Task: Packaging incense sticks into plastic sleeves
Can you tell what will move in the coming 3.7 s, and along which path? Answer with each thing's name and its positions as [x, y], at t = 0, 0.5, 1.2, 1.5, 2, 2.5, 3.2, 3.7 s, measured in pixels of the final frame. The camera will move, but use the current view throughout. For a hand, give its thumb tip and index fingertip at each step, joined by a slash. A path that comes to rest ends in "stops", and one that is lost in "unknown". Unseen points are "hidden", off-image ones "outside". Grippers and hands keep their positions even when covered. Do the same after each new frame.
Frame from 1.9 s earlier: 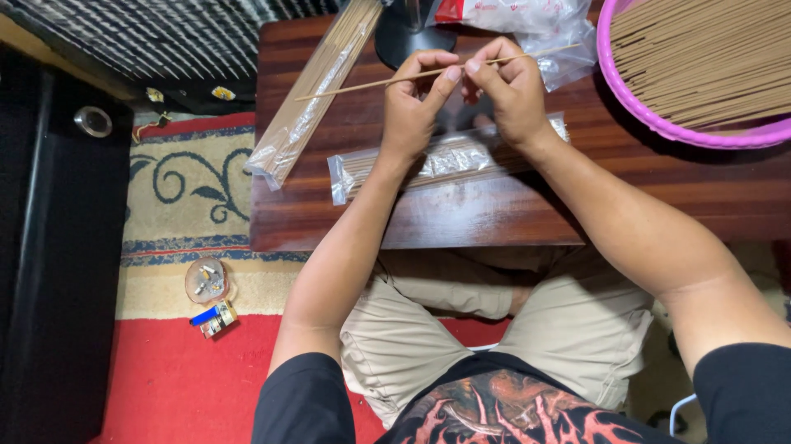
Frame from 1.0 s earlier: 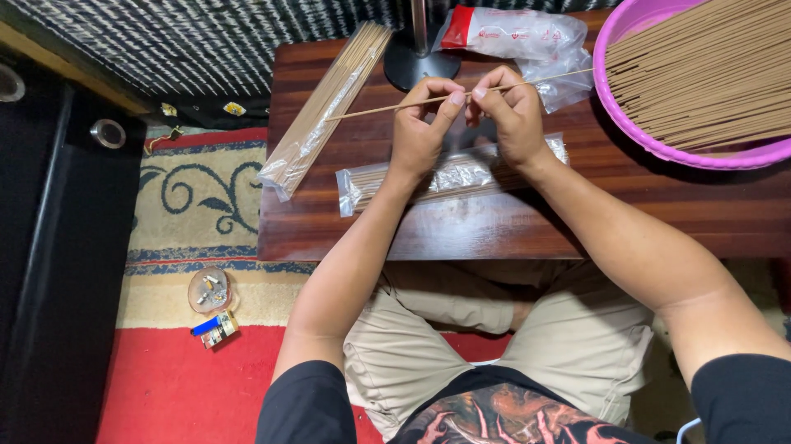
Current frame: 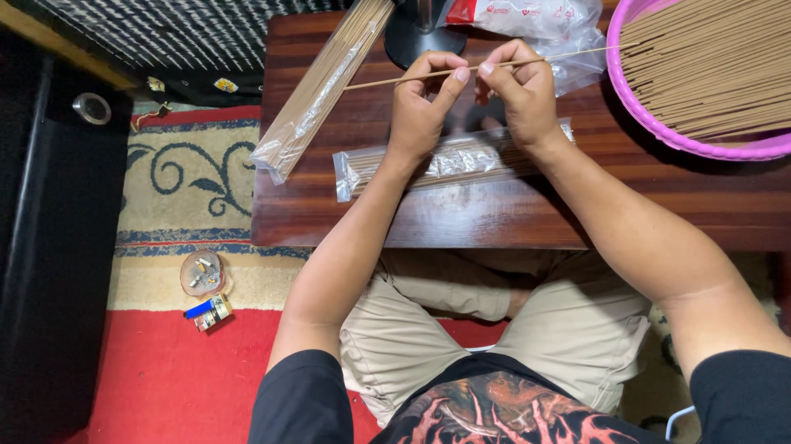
thin brown incense stick: [489, 65] [502, 64] [530, 59] [536, 60] [546, 59] [577, 52] [607, 46] [610, 49]

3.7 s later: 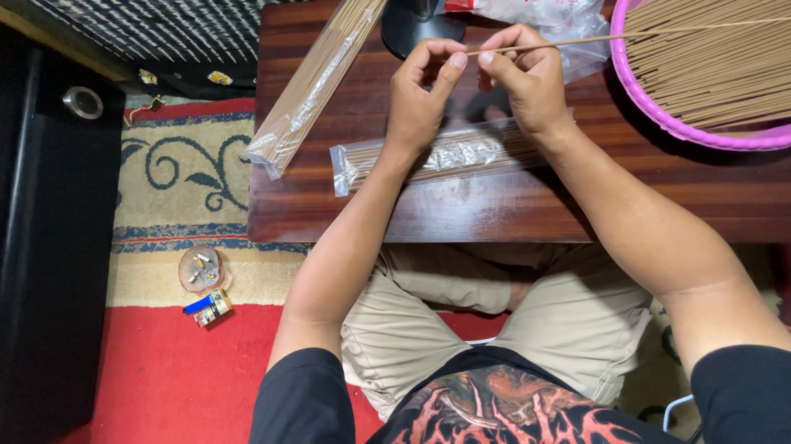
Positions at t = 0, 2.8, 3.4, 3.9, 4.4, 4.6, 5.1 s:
thin brown incense stick: [620, 36] [715, 137] [668, 116] [542, 126] hidden hidden hidden
left hand: [461, 59]/[464, 56] [529, 169]/[526, 116] [379, 138]/[375, 116] [336, 182]/[324, 158] [337, 183]/[323, 157] [338, 182]/[323, 158] [361, 188]/[344, 154]
right hand: [480, 56]/[487, 53] outside [772, 107]/[754, 102] [657, 110]/[653, 101] [574, 119]/[563, 111] [573, 119]/[565, 109] [589, 115]/[576, 105]

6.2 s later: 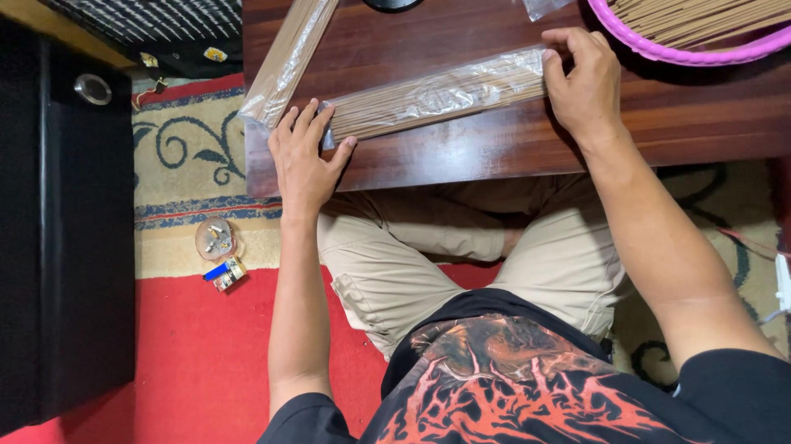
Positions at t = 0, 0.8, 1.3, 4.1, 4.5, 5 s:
thin brown incense stick: hidden hidden hidden hidden [558, 53] [542, 49]
left hand: [351, 136]/[332, 108] [349, 134]/[331, 110] [346, 132]/[331, 110] outside [428, 109]/[427, 99] [395, 108]/[392, 97]
right hand: [553, 51]/[547, 40] [554, 47]/[547, 39] [557, 49]/[550, 39] outside [522, 112]/[523, 95] [411, 115]/[408, 99]

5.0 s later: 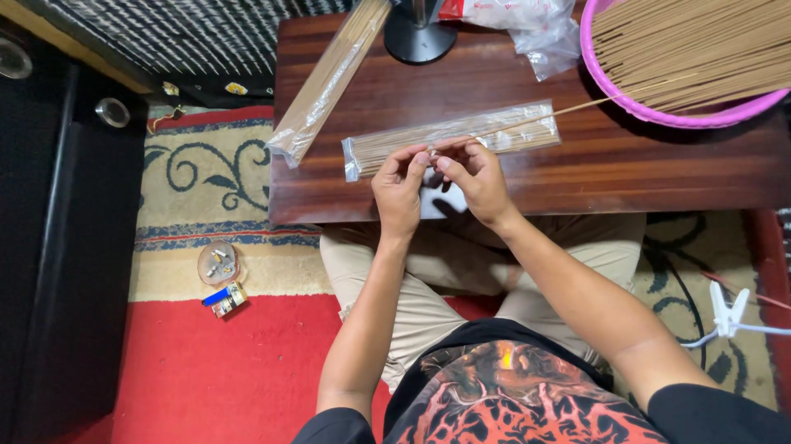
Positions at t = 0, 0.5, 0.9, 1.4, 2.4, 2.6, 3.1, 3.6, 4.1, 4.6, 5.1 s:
thin brown incense stick: [559, 112] [548, 120] [555, 125] [556, 130] [544, 130] [538, 131] [532, 131] [530, 132] [526, 132] stops

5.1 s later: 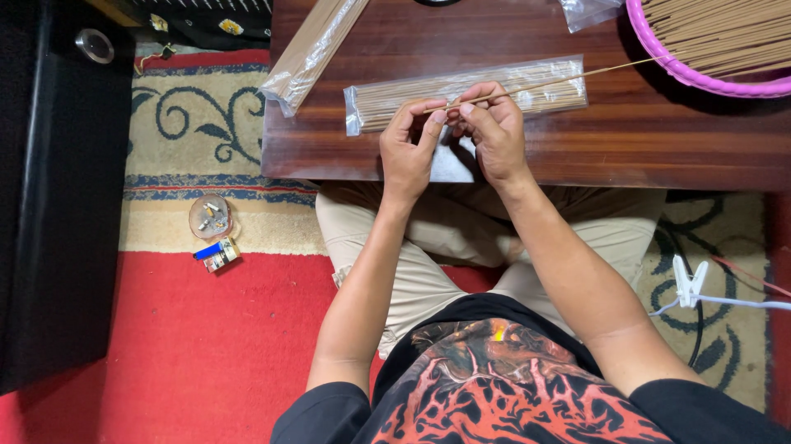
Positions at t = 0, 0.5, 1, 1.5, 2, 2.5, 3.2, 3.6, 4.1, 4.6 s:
thin brown incense stick: [551, 83] [549, 89] [542, 94] [532, 99] [525, 100] [515, 96] [495, 97] [484, 100] [474, 105] [461, 108]

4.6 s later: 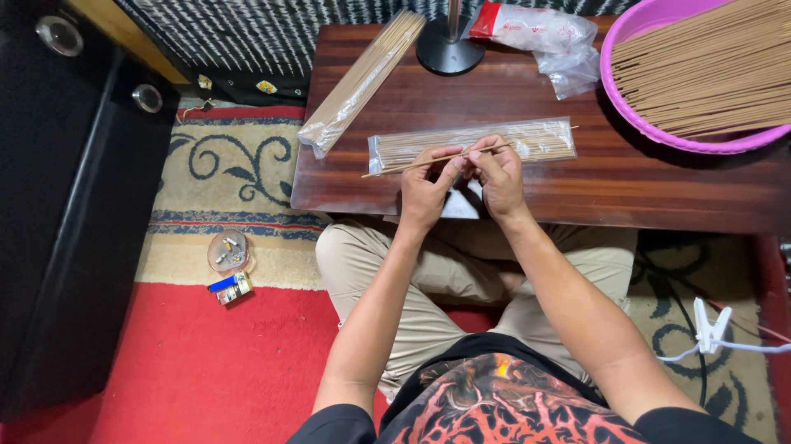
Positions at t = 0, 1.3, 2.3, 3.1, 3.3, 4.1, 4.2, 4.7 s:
thin brown incense stick: [471, 152] [444, 157] [427, 161] [431, 162] [432, 161] [438, 160] [443, 157] [446, 155]

